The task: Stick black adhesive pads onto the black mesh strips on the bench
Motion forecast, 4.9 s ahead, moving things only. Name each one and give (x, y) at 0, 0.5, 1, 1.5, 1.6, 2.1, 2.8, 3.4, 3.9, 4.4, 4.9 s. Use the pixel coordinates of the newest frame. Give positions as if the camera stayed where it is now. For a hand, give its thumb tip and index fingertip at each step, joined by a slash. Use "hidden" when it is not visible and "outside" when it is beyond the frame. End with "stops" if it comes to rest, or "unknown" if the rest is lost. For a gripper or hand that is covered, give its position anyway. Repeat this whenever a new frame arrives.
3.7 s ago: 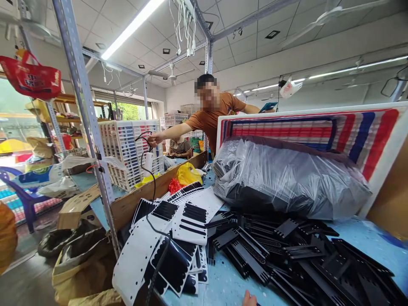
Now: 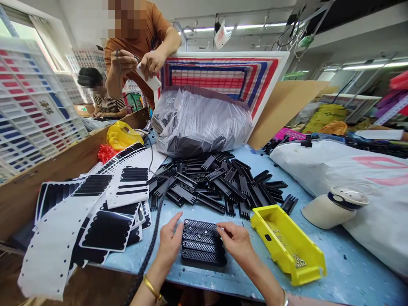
left hand: (181, 223)/(183, 214) (186, 230)/(191, 227) (184, 231)/(189, 231) (180, 235)/(186, 229) (181, 235)/(188, 228) stops
right hand: (218, 227)/(213, 227) (207, 231)/(203, 233) (222, 230)/(215, 228) (227, 241)/(211, 231) (227, 241)/(211, 231) (239, 246)/(217, 233) (231, 243)/(216, 232) (230, 241)/(215, 233) (235, 241)/(217, 233) (239, 255)/(217, 234) (230, 242)/(216, 232)

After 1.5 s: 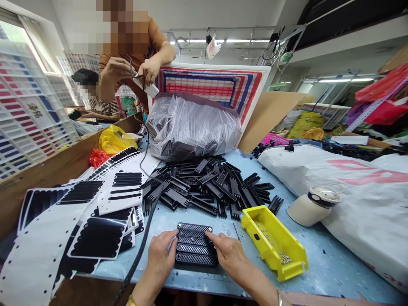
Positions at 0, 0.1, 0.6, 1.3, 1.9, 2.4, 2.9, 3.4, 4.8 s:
left hand: (173, 237)/(179, 231) (174, 238)/(181, 230) (175, 239)/(182, 233) (175, 239)/(182, 232) (175, 240)/(183, 233) (175, 240)/(183, 233) (175, 240)/(183, 233) (175, 240)/(183, 233) (174, 248)/(182, 228)
right hand: (219, 242)/(204, 232) (219, 242)/(204, 232) (230, 246)/(210, 234) (223, 243)/(208, 234) (221, 242)/(208, 234) (226, 241)/(210, 235) (230, 255)/(209, 236) (222, 242)/(209, 233) (197, 225)/(187, 222)

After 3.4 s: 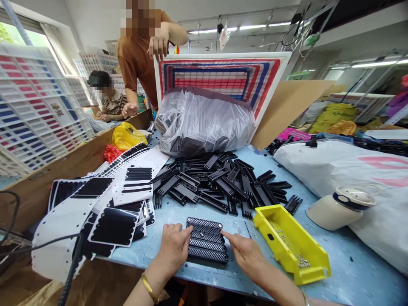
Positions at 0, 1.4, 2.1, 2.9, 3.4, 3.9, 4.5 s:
right hand: (232, 240)/(219, 230) (207, 221)/(196, 217) (164, 204)/(160, 207) (229, 243)/(222, 244) (205, 236)/(200, 236) (219, 241)/(212, 235) (228, 246)/(215, 240)

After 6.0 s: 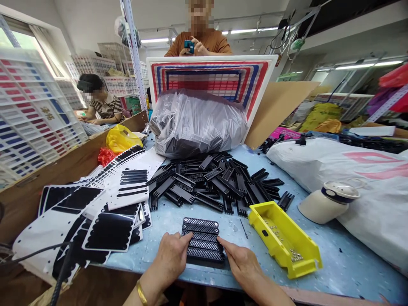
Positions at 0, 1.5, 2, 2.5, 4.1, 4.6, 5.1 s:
long white backing sheet with black adhesive pads: (52, 228) (52, 228) (52, 228) (52, 228) (79, 219) (79, 191) (80, 196)
left hand: (181, 243)/(192, 234) (191, 258)/(186, 226) (192, 254)/(188, 227) (179, 256)/(182, 233) (103, 219)/(102, 229) (112, 168)/(112, 171) (120, 198)/(120, 192)
right hand: (227, 248)/(216, 237) (276, 241)/(269, 229) (270, 229)/(275, 237) (227, 240)/(227, 251) (129, 203)/(127, 196) (141, 186)/(138, 186) (201, 209)/(198, 210)

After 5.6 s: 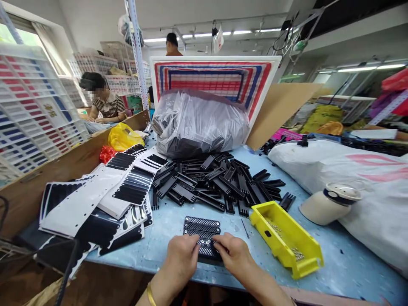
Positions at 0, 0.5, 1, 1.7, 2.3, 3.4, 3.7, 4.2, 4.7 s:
left hand: (195, 244)/(200, 242) (192, 241)/(194, 249) (189, 243)/(194, 242) (187, 245)/(195, 242) (179, 248)/(193, 239) (181, 247)/(192, 237) (200, 246)/(202, 250) (192, 247)/(195, 258) (186, 255)/(197, 248)
right hand: (217, 243)/(210, 240) (223, 241)/(217, 244) (224, 248)/(217, 244) (242, 263)/(220, 246) (238, 264)/(220, 246) (230, 254)/(216, 242) (212, 246)/(204, 244) (217, 249)/(209, 251) (226, 263)/(213, 251)

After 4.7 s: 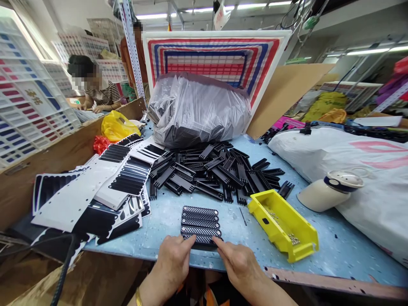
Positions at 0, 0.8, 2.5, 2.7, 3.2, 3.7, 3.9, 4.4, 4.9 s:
left hand: (184, 243)/(195, 236) (182, 246)/(195, 237) (174, 246)/(187, 234) (172, 245)/(186, 232) (174, 250)/(186, 234) stops
right hand: (224, 250)/(211, 238) (231, 254)/(218, 242) (234, 256)/(218, 240) (232, 253)/(219, 238) stops

